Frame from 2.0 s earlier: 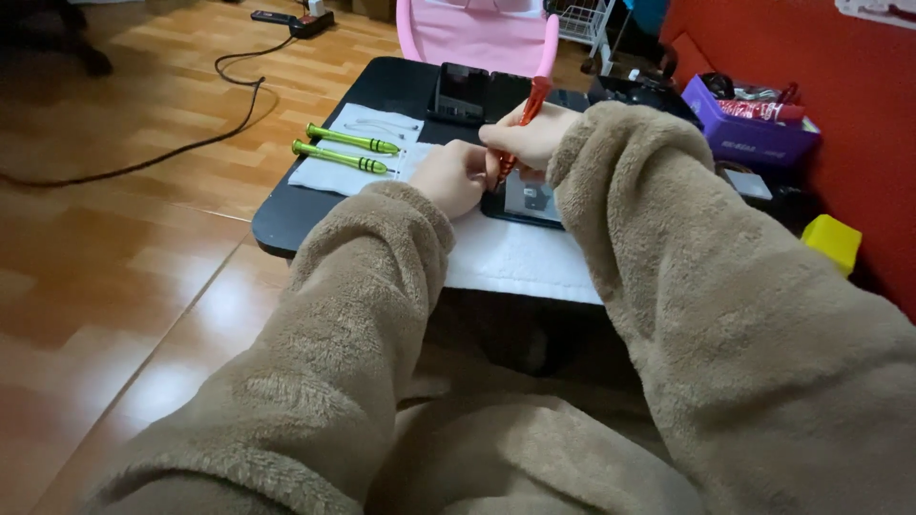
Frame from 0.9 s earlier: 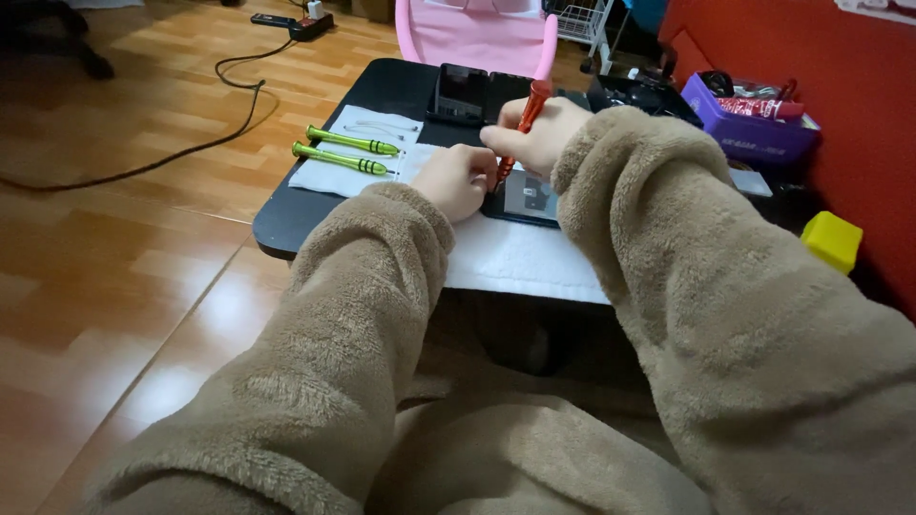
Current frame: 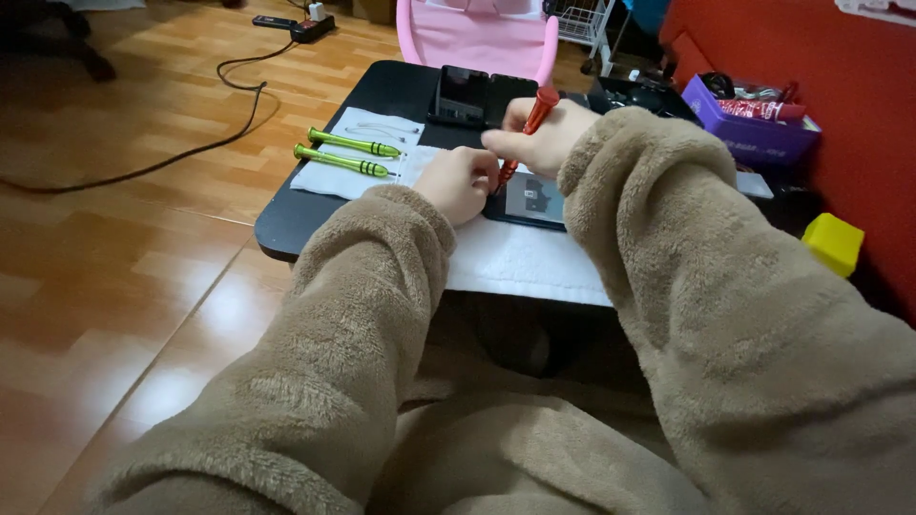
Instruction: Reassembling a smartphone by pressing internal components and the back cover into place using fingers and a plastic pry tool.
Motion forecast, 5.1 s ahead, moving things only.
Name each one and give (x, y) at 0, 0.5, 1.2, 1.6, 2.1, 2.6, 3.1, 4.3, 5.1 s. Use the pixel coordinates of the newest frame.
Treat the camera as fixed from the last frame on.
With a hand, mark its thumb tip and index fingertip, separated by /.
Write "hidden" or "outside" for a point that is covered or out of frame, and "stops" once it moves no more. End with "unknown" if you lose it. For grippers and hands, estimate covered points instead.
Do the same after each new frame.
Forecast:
red precision screwdriver: (525, 137) (526, 134) (537, 142) (539, 151) (541, 150) (539, 146) stops
right hand: (485, 139)/(514, 154) (525, 165)/(507, 176) (505, 160)/(528, 175) (512, 184)/(509, 180) (502, 171)/(498, 181) (498, 170)/(525, 178) (511, 183)/(501, 181) (513, 184)/(498, 184) (498, 167)/(531, 180)

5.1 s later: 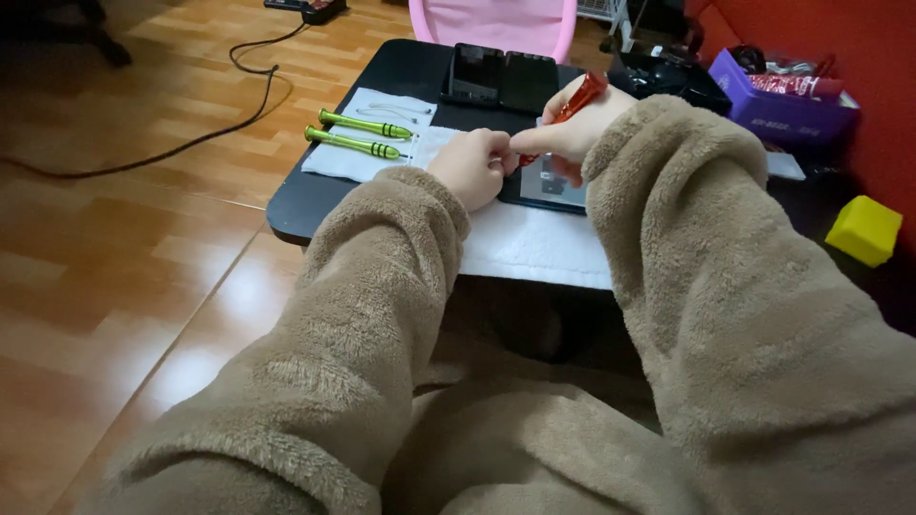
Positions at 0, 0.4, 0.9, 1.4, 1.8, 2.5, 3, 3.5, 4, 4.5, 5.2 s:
red precision screwdriver: (557, 122) (545, 112) (542, 103) (537, 99) (544, 107) (550, 87) (566, 94) (564, 94) (567, 96) (566, 96) (585, 106)
left hand: (488, 165)/(509, 177) (488, 165)/(506, 176) (497, 162)/(514, 165) (498, 162)/(512, 176) (492, 163)/(499, 175) (508, 160)/(512, 176) (512, 175)/(504, 180) (509, 175)/(505, 176) (510, 187)/(515, 154) (505, 188)/(509, 153) (513, 155)/(510, 153)
right hand: (513, 148)/(547, 161) (516, 152)/(512, 160) (512, 140)/(507, 141) (523, 146)/(514, 123) (516, 120)/(516, 133) (534, 122)/(525, 103) (552, 119)/(544, 106) (547, 118)/(543, 104) (549, 118)/(544, 106) (548, 119)/(545, 105) (554, 103)/(563, 111)

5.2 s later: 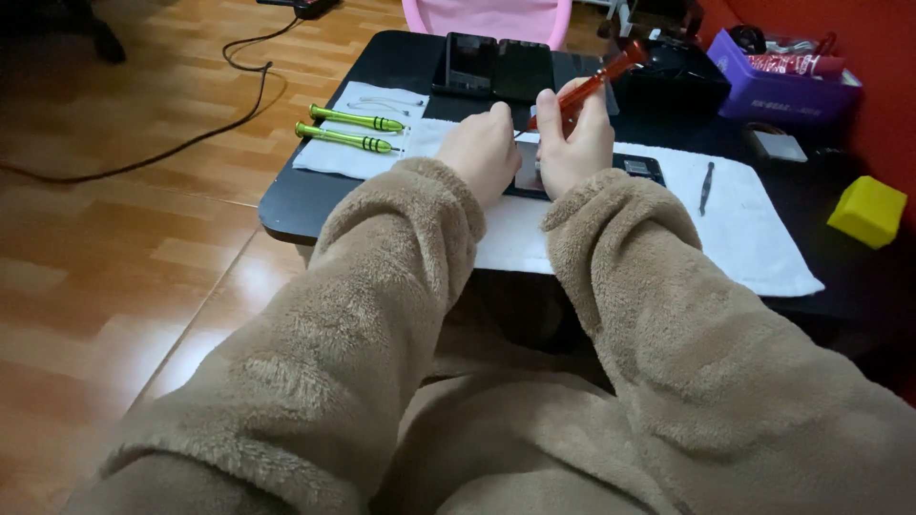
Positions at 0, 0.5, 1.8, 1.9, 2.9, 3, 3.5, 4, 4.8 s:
red precision screwdriver: (577, 93) (573, 113) (549, 140) (550, 141) (556, 135) (556, 136) (556, 139) (625, 123) (628, 131)
left hand: (507, 146)/(504, 144) (510, 137)/(506, 129) (502, 152)/(505, 127) (504, 151)/(505, 128) (517, 154)/(513, 131) (514, 155)/(513, 130) (510, 155)/(512, 129) (527, 130)/(532, 120) (538, 119)/(551, 119)
right hand: (546, 92)/(555, 99) (548, 87)/(538, 94) (537, 144)/(521, 134) (534, 143)/(520, 132) (535, 140)/(522, 127) (534, 140)/(522, 128) (535, 143)/(524, 134) (606, 123)/(590, 107) (607, 123)/(593, 109)

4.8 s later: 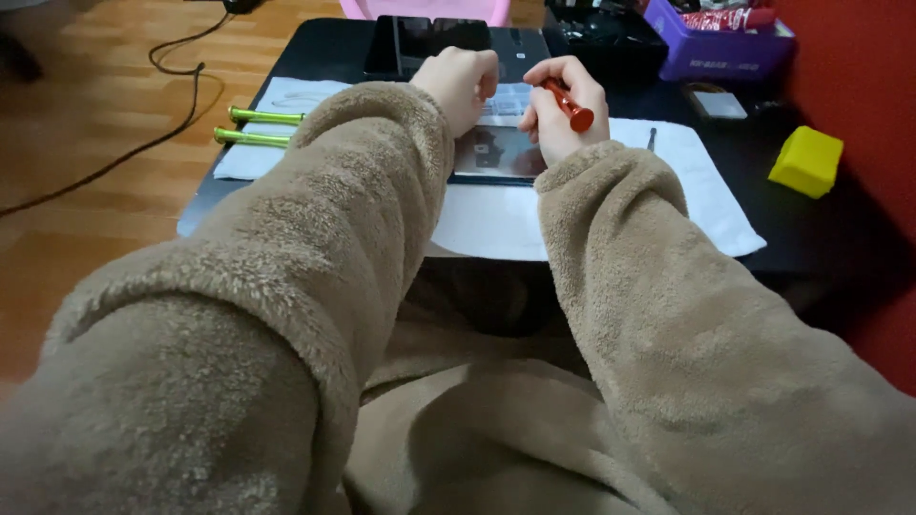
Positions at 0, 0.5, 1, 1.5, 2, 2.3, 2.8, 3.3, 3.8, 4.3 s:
red precision screwdriver: (564, 103) (561, 104) (574, 72) (475, 69) (453, 68) (430, 65) (441, 63) (433, 69) (443, 71) (431, 73)
left hand: (477, 98)/(490, 98) (479, 107)/(486, 107) (448, 63)/(474, 70) (422, 132)/(434, 116) (425, 142)/(440, 133) (429, 144)/(443, 134) (429, 145)/(443, 136) (429, 155)/(433, 141) (426, 156)/(435, 151) (420, 158)/(436, 142)
right hand: (541, 96)/(525, 83) (538, 101)/(521, 86) (540, 69)/(523, 83) (442, 70)/(446, 104) (415, 74)/(430, 110) (401, 99)/(420, 120) (403, 85)/(422, 124) (429, 114)/(423, 119) (408, 92)/(444, 98) (406, 118)/(426, 116)

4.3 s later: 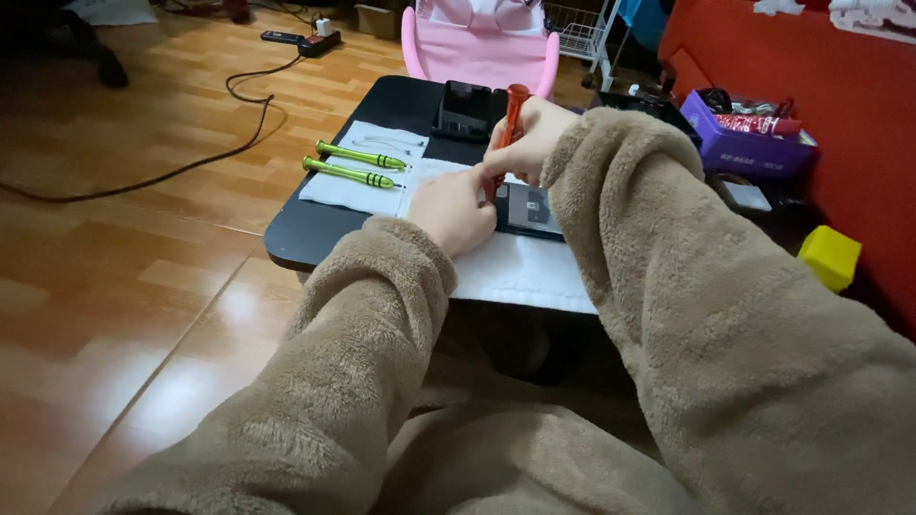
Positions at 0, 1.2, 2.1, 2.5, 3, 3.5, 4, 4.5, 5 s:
red precision screwdriver: (507, 139) (521, 145) (517, 142) (519, 141) (519, 145) (513, 145) (523, 149) (519, 141) (523, 140)
right hand: (478, 171)/(497, 172) (486, 145)/(486, 173) (512, 176)/(492, 170) (487, 140)/(485, 172) (501, 187)/(502, 175) (481, 170)/(481, 186) (499, 186)/(512, 179) (494, 181)/(492, 184) (487, 176)/(513, 174)

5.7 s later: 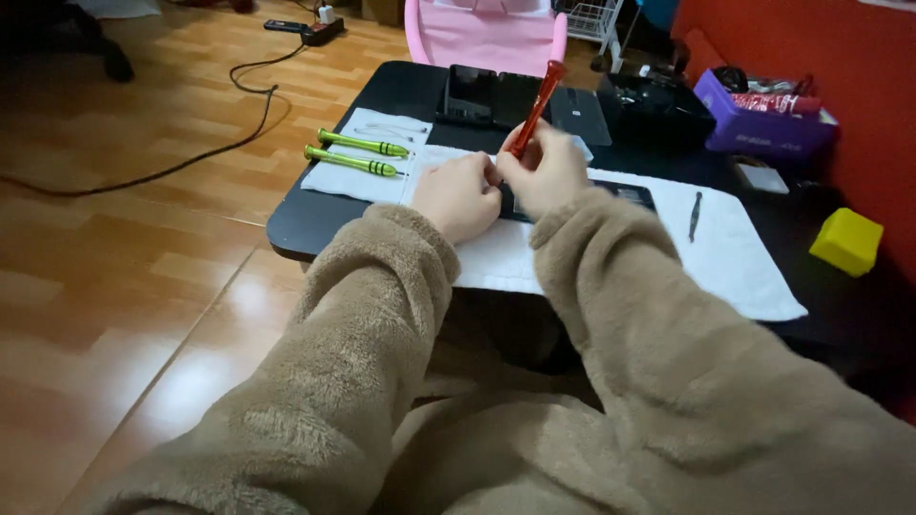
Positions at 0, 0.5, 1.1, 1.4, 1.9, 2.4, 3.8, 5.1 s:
red precision screwdriver: (530, 126) (502, 121) (518, 130) (519, 128) (518, 126) (522, 130) (517, 128) (516, 123)
right hand: (500, 158)/(501, 155) (495, 157)/(493, 121) (494, 150)/(499, 153) (496, 150)/(494, 141) (506, 151)/(499, 140) (505, 140)/(501, 147) (495, 147)/(496, 147) (496, 151)/(494, 133)

